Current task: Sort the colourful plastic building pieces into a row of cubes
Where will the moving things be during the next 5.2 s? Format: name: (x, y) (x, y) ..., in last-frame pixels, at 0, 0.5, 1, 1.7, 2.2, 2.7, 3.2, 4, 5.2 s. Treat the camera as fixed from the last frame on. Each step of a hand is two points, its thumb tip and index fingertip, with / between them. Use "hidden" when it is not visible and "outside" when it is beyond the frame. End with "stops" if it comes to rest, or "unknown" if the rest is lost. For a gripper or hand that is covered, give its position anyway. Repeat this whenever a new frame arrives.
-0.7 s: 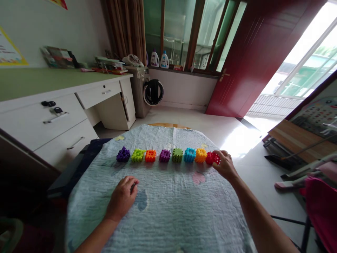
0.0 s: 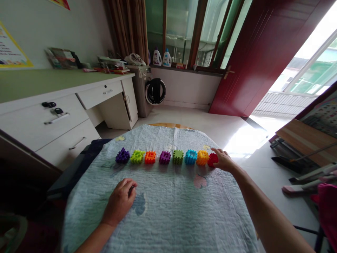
dark purple stack of pieces: (123, 156) (123, 156) (123, 156) (123, 156) (123, 156) (123, 156) (123, 156) (123, 156) (142, 179)
red stack of pieces: (213, 161) (213, 161) (213, 161) (213, 161) (213, 161) (213, 161) (213, 161) (213, 161) (197, 178)
left hand: (134, 187)/(137, 187) (133, 187)/(136, 187) (131, 189)/(136, 188) (129, 191)/(134, 190) (129, 190)/(134, 190) (130, 190)/(134, 190) (130, 189)/(134, 189) (131, 190)/(135, 188) (147, 179)/(144, 171)
right hand: (215, 164)/(211, 150) (217, 162)/(214, 150) (196, 191)/(195, 182) (196, 191)/(195, 182) (195, 189)/(195, 182) (195, 190)/(195, 182) (195, 190)/(195, 182) (214, 176)/(210, 176) (193, 176)/(195, 172)

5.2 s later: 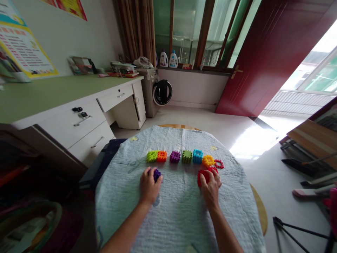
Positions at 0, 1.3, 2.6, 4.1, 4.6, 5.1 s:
dark purple stack of pieces: (156, 175) hidden (164, 217) hidden hidden hidden
lime green stack of pieces: (152, 157) (165, 176) hidden hidden hidden hidden
purple stack of pieces: (175, 157) (175, 157) (177, 177) hidden hidden hidden
light blue stack of pieces: (197, 156) (177, 181) (175, 202) hidden hidden hidden
yellow stack of pieces: (209, 162) (209, 162) (194, 171) hidden hidden hidden
red stack of pieces: (205, 176) (196, 183) hidden hidden hidden hidden
left hand: (160, 176)/(157, 169) (166, 184)/(167, 167) (174, 181)/(179, 168) (170, 164)/(165, 158) (177, 167)/(170, 156) (173, 170)/(169, 158)
right hand: (202, 174)/(203, 171) (174, 190)/(171, 173) (190, 179)/(191, 173) (211, 160)/(215, 158) (187, 165)/(190, 160) (176, 164)/(174, 160)

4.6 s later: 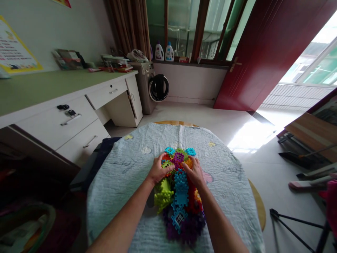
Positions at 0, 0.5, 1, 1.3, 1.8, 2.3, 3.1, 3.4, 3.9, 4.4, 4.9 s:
pile of colourful plastic pieces: (179, 190) (176, 192) (172, 190) (172, 193) (174, 195) (173, 191) (166, 193) (166, 196) (165, 199) (169, 196) (167, 194)
left hand: (174, 166)/(166, 154) (169, 170)/(165, 156) (168, 232)/(160, 190) (170, 213)/(167, 185) (154, 188)/(142, 170) (166, 199)/(155, 171) (143, 189)/(133, 173) (150, 196)/(144, 175) (150, 188)/(142, 173) (157, 167)/(153, 158) (173, 192)/(174, 166)
right hand: (184, 163)/(187, 157) (172, 163)/(170, 159) (164, 160)/(169, 147) (165, 167)/(162, 161) (194, 192)/(200, 172) (178, 193)/(185, 169) (171, 171)/(175, 155) (169, 180)/(167, 167) (157, 200)/(154, 189) (194, 230)/(196, 191) (184, 205)/(191, 181)

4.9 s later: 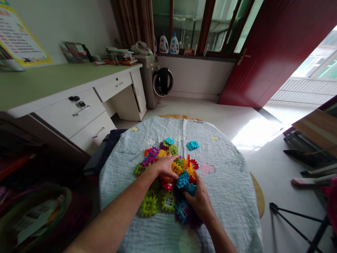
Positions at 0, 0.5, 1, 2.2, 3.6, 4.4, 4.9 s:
pile of colourful plastic pieces: (171, 181) (171, 180) (166, 184) (167, 186) (171, 182) (171, 183) (172, 188)
left hand: (176, 179)/(178, 157) (174, 163)/(174, 151) (155, 159)/(158, 151) (153, 218)/(156, 182) (168, 154)/(169, 155) (157, 154)/(154, 148) (163, 169)/(165, 168)
right hand: (187, 191)/(193, 171) (183, 179)/(189, 161) (196, 181)/(195, 178) (192, 183)/(200, 167) (187, 174)/(184, 169) (171, 155)/(174, 150) (172, 181)/(168, 173)

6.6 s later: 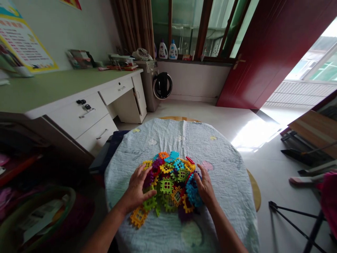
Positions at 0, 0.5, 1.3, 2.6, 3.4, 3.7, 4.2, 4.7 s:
solid light blue square piece: (174, 155) (174, 155) hidden (197, 159) (209, 163) stops
left hand: (154, 190)/(151, 168) (159, 209)/(151, 180) (150, 187)/(147, 170) (147, 161)/(146, 160) (143, 167)/(143, 164) stops
right hand: (195, 173)/(196, 165) (188, 166)/(184, 166) (168, 168)/(165, 163) (201, 158)/(200, 153) (208, 166)/(210, 158) (207, 169)/(206, 159) (194, 178)/(191, 177) (187, 173)/(186, 171)

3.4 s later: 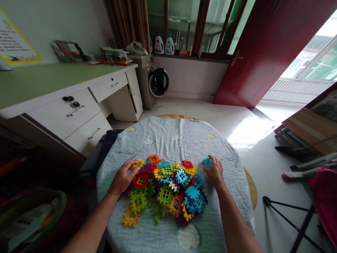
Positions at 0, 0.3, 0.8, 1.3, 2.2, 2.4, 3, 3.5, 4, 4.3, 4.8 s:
solid light blue square piece: (207, 162) (208, 164) (207, 164) (207, 164) (207, 164) (207, 164) (207, 164) (207, 164) (208, 163) (207, 162) (186, 144)
light blue window piece: (182, 177) (182, 177) (182, 177) (182, 171) (179, 172) (178, 174) (201, 168) (213, 164) (209, 164) (208, 164) (186, 146)
right hand: (206, 165)/(207, 157) (205, 168)/(203, 158) (192, 178)/(189, 178) (184, 174)/(183, 172) (179, 178)/(175, 171) (177, 181)/(175, 171) (202, 163)/(203, 161) (210, 162)/(211, 159) (205, 166)/(210, 160) (205, 165)/(209, 161) (185, 150)/(185, 142)

